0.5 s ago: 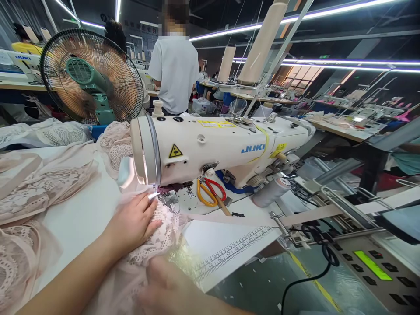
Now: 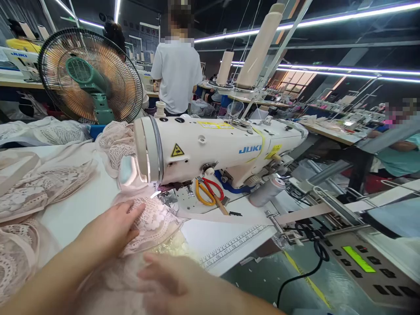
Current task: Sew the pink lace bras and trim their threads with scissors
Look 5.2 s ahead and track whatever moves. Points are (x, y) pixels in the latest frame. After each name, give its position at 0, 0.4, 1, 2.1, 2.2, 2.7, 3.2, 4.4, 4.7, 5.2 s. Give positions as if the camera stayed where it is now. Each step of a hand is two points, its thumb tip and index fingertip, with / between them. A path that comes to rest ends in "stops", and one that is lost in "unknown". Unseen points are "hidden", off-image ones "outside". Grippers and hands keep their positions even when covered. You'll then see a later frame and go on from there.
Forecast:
pink lace bra: (139, 249) (130, 258) (126, 261) (126, 254) (126, 251) (124, 242) (125, 239) (135, 231) (136, 231) (134, 226)
right hand: (148, 302)/(141, 266) (179, 243)/(175, 236) (178, 258)/(170, 245) (169, 245)/(164, 235) (169, 245)/(164, 234) (169, 245)/(165, 236) (175, 231)/(166, 230) (168, 242)/(163, 225) (169, 237)/(161, 223) (167, 227)/(163, 218)

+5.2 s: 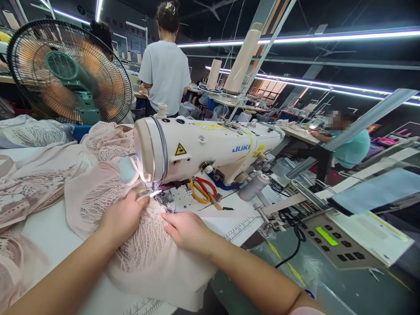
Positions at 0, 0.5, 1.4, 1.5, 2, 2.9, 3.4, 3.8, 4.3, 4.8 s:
pink lace bra: (131, 229) (133, 219) (126, 208) (125, 207) (121, 201) (125, 191) (122, 189) (120, 188) stops
left hand: (136, 206)/(146, 201) (149, 252)/(139, 220) (131, 211)/(129, 185) (131, 208)/(128, 184) (128, 195)/(123, 184) (156, 236)/(163, 228) (144, 219)/(157, 216) (153, 225)/(158, 215) (150, 223)/(155, 218) (152, 222)/(155, 214)
right hand: (166, 228)/(160, 219) (178, 237)/(172, 234) (175, 233)/(160, 208) (175, 232)/(161, 209) (177, 231)/(162, 211) (186, 247)/(180, 241) (177, 234)/(171, 228) (172, 227)/(164, 216) (174, 230)/(162, 215) (173, 228)/(162, 211)

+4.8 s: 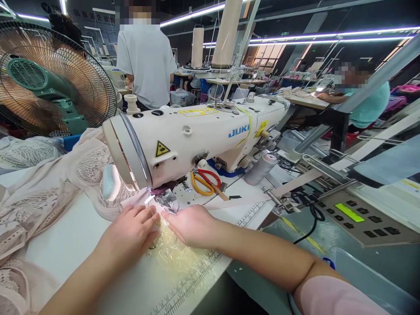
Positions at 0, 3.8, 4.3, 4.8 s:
pink lace bra: (117, 196) (98, 187) stops

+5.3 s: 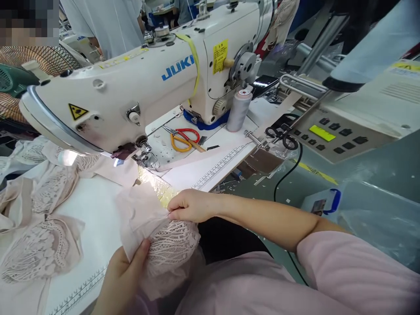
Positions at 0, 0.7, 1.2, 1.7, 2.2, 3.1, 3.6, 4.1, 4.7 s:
pink lace bra: (159, 238) (171, 237) (167, 232) (156, 241) (157, 241) (172, 245) stops
scissors with red and yellow handles: (184, 138) (184, 138) (184, 138) (184, 138) (175, 144) (219, 239) (216, 237) (217, 239) (217, 243)
left hand: (150, 237)/(151, 238) (153, 232)/(154, 226) (144, 228)/(150, 223) (143, 246)/(142, 228) (138, 247)/(140, 230) (151, 250)/(153, 232) (152, 246)/(153, 232) stops
right hand: (170, 218)/(180, 219) (182, 207)/(184, 210) (195, 157)/(194, 161) (180, 136)/(185, 131) (171, 148)/(178, 144) (216, 258)/(217, 243) (208, 253)/(215, 236) (206, 255)/(217, 239) (202, 251)/(216, 242)

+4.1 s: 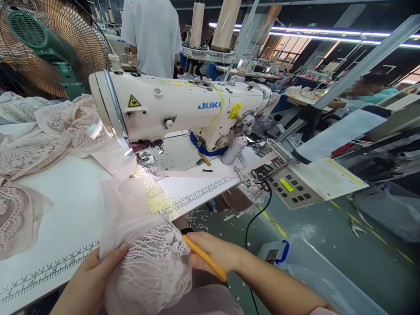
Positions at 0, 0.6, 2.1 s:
scissors with red and yellow handles: (197, 250) (196, 255) (190, 258)
right hand: (184, 264)/(196, 252) (179, 260)/(194, 255) (174, 257)/(187, 260)

